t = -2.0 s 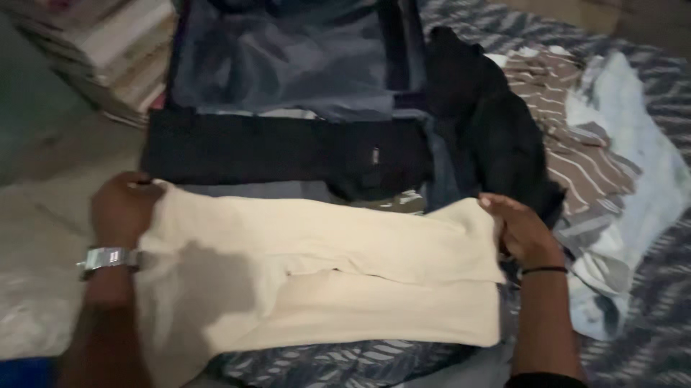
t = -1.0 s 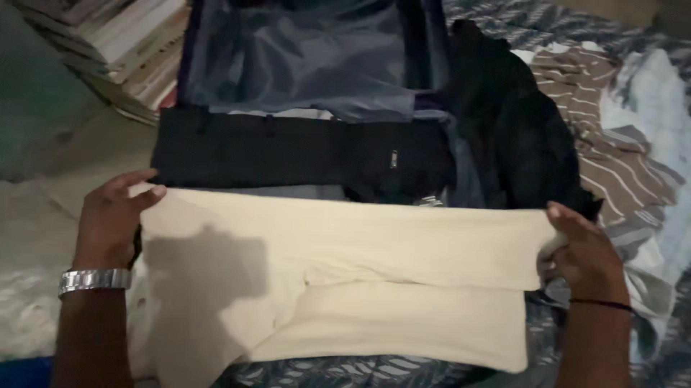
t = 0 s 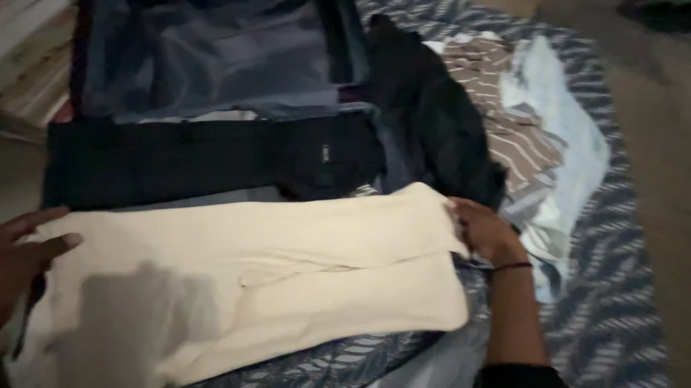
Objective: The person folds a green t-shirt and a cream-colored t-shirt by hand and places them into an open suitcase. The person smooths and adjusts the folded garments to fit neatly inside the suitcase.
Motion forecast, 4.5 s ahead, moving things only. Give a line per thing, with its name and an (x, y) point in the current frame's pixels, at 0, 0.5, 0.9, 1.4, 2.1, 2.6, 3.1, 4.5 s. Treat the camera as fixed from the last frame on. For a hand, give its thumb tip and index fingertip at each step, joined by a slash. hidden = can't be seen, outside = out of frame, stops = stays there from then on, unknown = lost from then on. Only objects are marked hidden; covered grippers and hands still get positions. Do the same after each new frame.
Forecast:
cream t-shirt: (248, 282) (257, 267) (252, 267) (249, 267) (252, 271) (261, 293) (256, 316) (264, 280)
left hand: (80, 242)/(52, 221) (87, 239)/(75, 222) (82, 242)/(67, 222) (79, 222)/(54, 210) (84, 229)/(49, 214) (88, 311)/(72, 298) outside/(84, 367) (74, 302)/(83, 270)
right hand: (457, 205)/(449, 203) (463, 187)/(461, 169) (445, 187)/(444, 169) (436, 187)/(419, 193) (445, 197)/(442, 195) (381, 262)/(382, 250) outside (203, 333)/(187, 309)

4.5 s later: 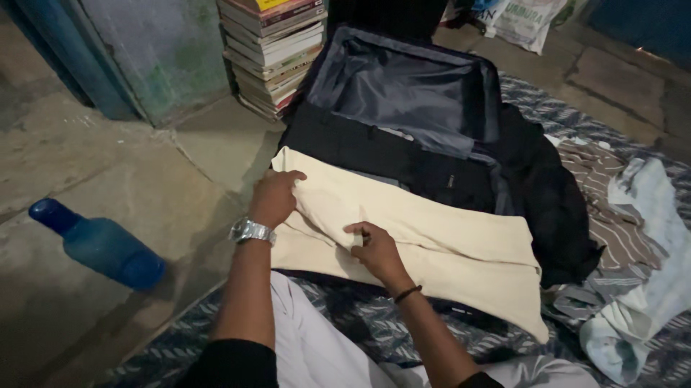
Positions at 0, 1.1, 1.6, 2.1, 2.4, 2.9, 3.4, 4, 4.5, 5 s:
cream t-shirt: (399, 237) (407, 245) (398, 241) (370, 229) (378, 229) (418, 238) (433, 239) (406, 237) (436, 240) (429, 236)
left hand: (290, 196)/(301, 180) (284, 186)/(283, 182) (348, 220)/(345, 210) (367, 214)/(364, 207) (462, 293)/(462, 282) (576, 323)/(577, 307) (604, 304)/(602, 287) (589, 276)/(592, 254) (579, 217)/(572, 214) (585, 258)/(582, 254)
right hand: (352, 252)/(347, 232) (352, 258)/(349, 243) (445, 247)/(447, 240) (545, 268)/(536, 282) (551, 263)/(515, 266) (553, 259)/(534, 260) (575, 256)/(554, 249) (535, 259)/(552, 248) (599, 258)/(556, 235) (595, 258)/(545, 238)

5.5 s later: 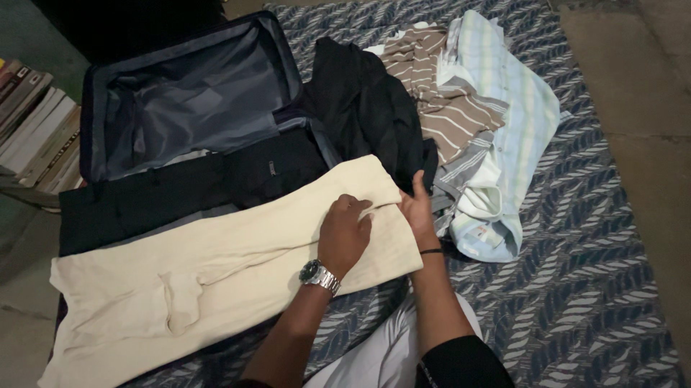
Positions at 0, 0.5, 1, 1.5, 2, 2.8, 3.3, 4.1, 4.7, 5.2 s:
cream t-shirt: (229, 269) (228, 272) (220, 270) (230, 262) (207, 278) (209, 278) (207, 277) stops
left hand: (366, 215)/(364, 202) (395, 203)/(367, 180) (386, 193)/(359, 171) (389, 187)/(369, 169) (326, 200)/(341, 189) (309, 187)/(328, 176) (307, 210)/(297, 184) (333, 210)/(319, 186) (295, 225)/(279, 205) (333, 163)/(323, 157)
right hand: (421, 172)/(375, 181) (424, 171)/(380, 178) (411, 158)/(361, 163) (418, 152)/(376, 159) (355, 168)/(330, 164) (344, 185)/(332, 187) (349, 210)/(310, 213) (358, 208)/(313, 212) (345, 189)/(293, 197) (343, 188)/(298, 198)

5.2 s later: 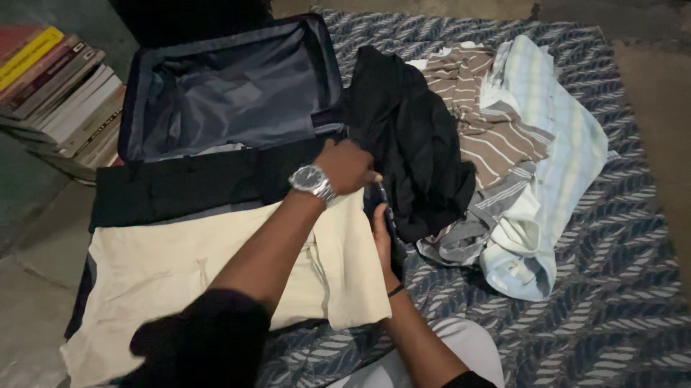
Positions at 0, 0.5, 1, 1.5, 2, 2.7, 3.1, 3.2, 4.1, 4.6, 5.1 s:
cream t-shirt: (232, 275) (236, 271) (233, 274) (230, 272) (228, 295) (229, 297) (240, 299) (247, 300) (249, 302) (241, 304) (240, 294)
left hand: (375, 178)/(364, 170) (362, 158)/(358, 153) (361, 173)/(368, 165) (358, 184)/(373, 171) (367, 212)/(391, 193) (310, 261)/(310, 241) (307, 387)/(304, 353) (262, 370)/(248, 340) (128, 313)/(113, 305) (116, 300)/(95, 291) (95, 288)/(79, 278)
right hand: (382, 205)/(336, 209) (382, 204)/(337, 204) (352, 239)/(348, 219) (363, 285)/(363, 214) (379, 314)/(382, 245) (388, 340)/(396, 274) (391, 345)/(397, 281) (390, 344)/(396, 281) (384, 321)/(393, 278) (389, 318)/(392, 271) (389, 289)/(391, 237)

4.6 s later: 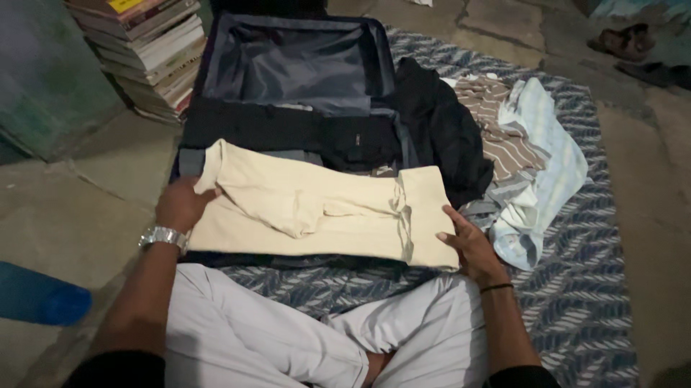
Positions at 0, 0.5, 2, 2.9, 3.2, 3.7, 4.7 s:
cream t-shirt: (322, 212) (334, 196) (330, 199) (344, 200) (343, 208) (351, 182) (370, 176)
left hand: (219, 191)/(199, 182) (219, 171)/(202, 163) (183, 216)/(179, 225) (224, 193)/(212, 201) (237, 197)/(236, 182) (240, 174)/(236, 139) (307, 172)/(291, 145)
right hand: (439, 238)/(441, 209) (451, 208)/(453, 175) (442, 197)/(447, 170) (454, 202)/(457, 178) (452, 205)/(453, 180) (473, 181)/(474, 151) (475, 195)/(477, 166)

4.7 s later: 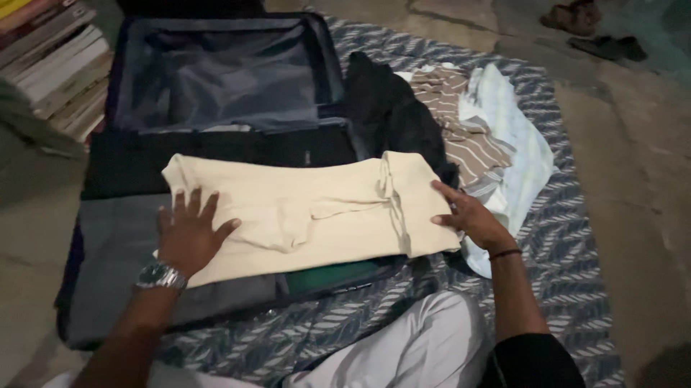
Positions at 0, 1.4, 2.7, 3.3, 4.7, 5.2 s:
cream t-shirt: (313, 216) (286, 210) (289, 210) (292, 215) (290, 204) (286, 206)
left hand: (237, 222)/(214, 190) (344, 193)/(375, 178) (357, 187)/(354, 186) (354, 229)/(322, 202) (397, 142)/(362, 154) (398, 139)/(359, 147)
right hand: (433, 222)/(433, 186) (357, 220)/(345, 196) (390, 184)/(352, 183) (394, 188)/(350, 191) (373, 194)/(348, 191) (362, 216)/(362, 198)

